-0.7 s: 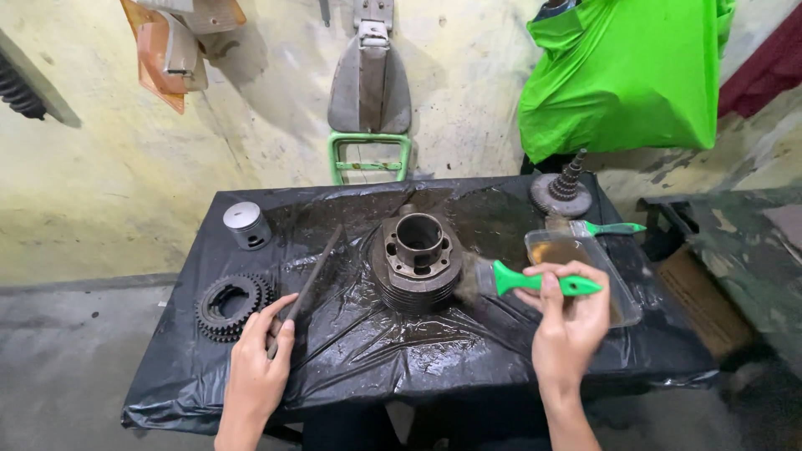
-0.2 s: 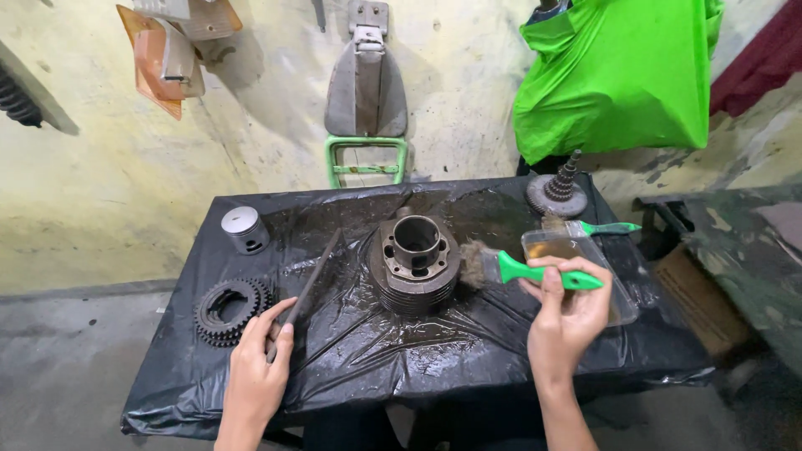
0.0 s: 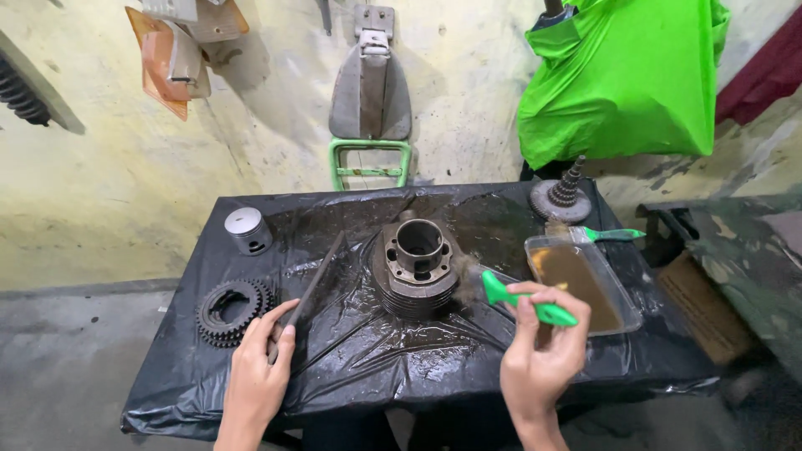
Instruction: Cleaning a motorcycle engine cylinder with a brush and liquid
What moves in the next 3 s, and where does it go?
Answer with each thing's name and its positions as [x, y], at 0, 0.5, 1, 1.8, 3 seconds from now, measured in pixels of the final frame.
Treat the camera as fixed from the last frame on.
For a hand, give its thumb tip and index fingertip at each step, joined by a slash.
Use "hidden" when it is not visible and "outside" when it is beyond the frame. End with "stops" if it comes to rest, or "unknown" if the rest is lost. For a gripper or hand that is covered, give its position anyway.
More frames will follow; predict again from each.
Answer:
green-handled paintbrush: [514, 298] [515, 308] [514, 301] [528, 276] [513, 325]
right hand: [527, 299]/[536, 300] [530, 308]/[543, 306] [539, 291]/[557, 293] [552, 265]/[567, 269] [546, 317]/[558, 322]

